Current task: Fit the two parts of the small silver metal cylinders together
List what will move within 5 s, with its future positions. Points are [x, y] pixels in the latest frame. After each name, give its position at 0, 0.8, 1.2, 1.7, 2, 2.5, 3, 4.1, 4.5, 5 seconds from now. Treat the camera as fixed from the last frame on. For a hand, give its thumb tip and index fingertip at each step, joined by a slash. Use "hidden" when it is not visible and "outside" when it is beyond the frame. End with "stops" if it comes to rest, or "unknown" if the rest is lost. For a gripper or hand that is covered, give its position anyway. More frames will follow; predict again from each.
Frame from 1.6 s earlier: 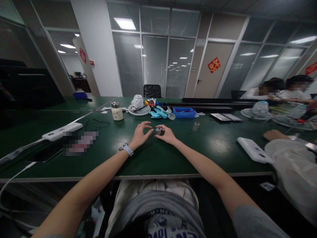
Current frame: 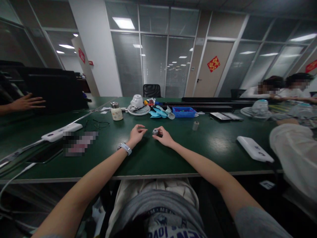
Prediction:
left hand: [147, 130]/[144, 127] [145, 131]/[143, 128] [150, 137]/[147, 131] [148, 136]/[146, 131] [147, 135]/[147, 130] [146, 134]/[145, 130] [145, 133]/[145, 131] [145, 129]/[144, 129] stops
right hand: [153, 137]/[155, 131] [153, 137]/[156, 131] [153, 137]/[156, 131] [153, 137]/[156, 131] [153, 136]/[156, 131] [154, 137]/[156, 131] [153, 137]/[156, 131] [161, 126]/[159, 128] [155, 132]/[157, 129] [158, 134]/[157, 126]

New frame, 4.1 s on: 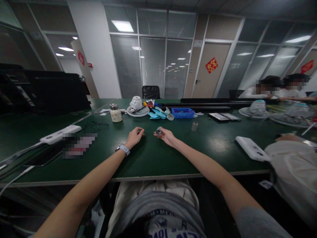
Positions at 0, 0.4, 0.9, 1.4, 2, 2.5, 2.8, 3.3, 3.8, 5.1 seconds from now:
small silver metal cylinder: [158, 132] [156, 132] [159, 131] [157, 130] [171, 119] [206, 126] [205, 124] stops
right hand: [160, 127]/[158, 129] [154, 133]/[156, 130] [157, 135]/[156, 127] [156, 131]/[158, 126] [169, 120]/[172, 115] [202, 126]/[205, 123] [205, 125]/[211, 118] [152, 134]/[150, 129] [146, 133]/[147, 133] [204, 121]/[205, 121]

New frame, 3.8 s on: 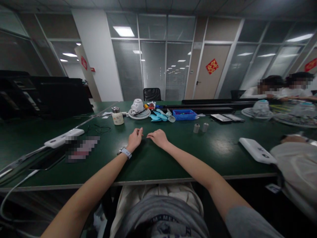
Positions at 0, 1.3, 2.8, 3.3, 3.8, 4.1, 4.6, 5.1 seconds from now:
small silver metal cylinder: [197, 128] [197, 128] [197, 128] [162, 132] [159, 137] stops
left hand: [142, 128]/[143, 132] [144, 130]/[143, 133] [145, 131]/[144, 133] [153, 134]/[153, 129] [156, 137]/[157, 136] [143, 126]/[137, 117] [136, 127]/[129, 119] [156, 137]/[157, 136]
right hand: [148, 135]/[148, 135] [207, 122]/[207, 122] [193, 126]/[200, 126] [159, 134]/[163, 132] [153, 142]/[158, 140] stops

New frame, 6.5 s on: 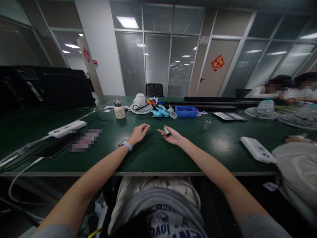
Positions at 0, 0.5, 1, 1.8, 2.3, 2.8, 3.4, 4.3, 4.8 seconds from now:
small silver metal cylinder: [207, 124] [207, 124] [207, 124] [207, 124] [207, 124] hidden hidden [199, 113] [154, 131]
small silver metal cylinder: [167, 131] [168, 130] [164, 129] [200, 124] stops
left hand: [150, 127]/[150, 128] [148, 129]/[149, 133] [147, 129]/[149, 133] [149, 127]/[148, 133] [145, 123]/[145, 129] [146, 124]/[146, 129] [147, 125]/[147, 130] [148, 126]/[148, 129] [152, 128]/[149, 121]
right hand: [165, 126]/[164, 128] [168, 126]/[164, 130] [159, 131]/[164, 128] [196, 125]/[200, 122] [148, 136]/[150, 134] [194, 115]/[194, 116] [200, 120]/[201, 120] [194, 114]/[200, 109] [150, 136]/[152, 128]

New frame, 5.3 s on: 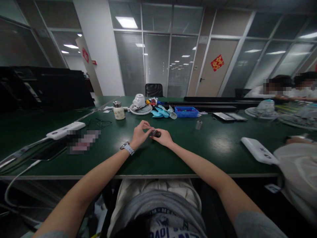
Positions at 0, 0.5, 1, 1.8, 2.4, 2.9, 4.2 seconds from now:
small silver metal cylinder: [156, 134] [155, 132] [156, 132] [158, 133] [158, 132] [158, 133] [162, 129]
left hand: [153, 128]/[149, 126] [148, 133]/[145, 131] [146, 132]/[143, 131] [146, 133]/[144, 132] stops
right hand: [150, 137]/[152, 132] [152, 137]/[154, 132] [153, 135]/[154, 132] [158, 131]/[158, 129] [158, 132]/[156, 127] [159, 133]/[156, 129] [160, 129]/[160, 129]

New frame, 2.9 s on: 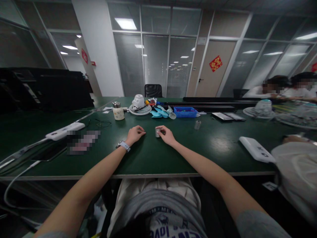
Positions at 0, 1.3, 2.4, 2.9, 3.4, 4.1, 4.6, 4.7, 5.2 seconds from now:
small silver metal cylinder: [158, 133] [161, 129] [161, 130] [161, 130] [192, 123] stops
left hand: [145, 133]/[144, 132] [146, 135]/[144, 132] [142, 127]/[144, 133] stops
right hand: [158, 133]/[155, 129] [159, 129]/[159, 129] [158, 133]/[161, 128] [158, 133]/[159, 126] [189, 123]/[191, 120] [188, 124]/[194, 117] [144, 134]/[146, 133] [144, 133]/[145, 133] [195, 118]/[195, 119]

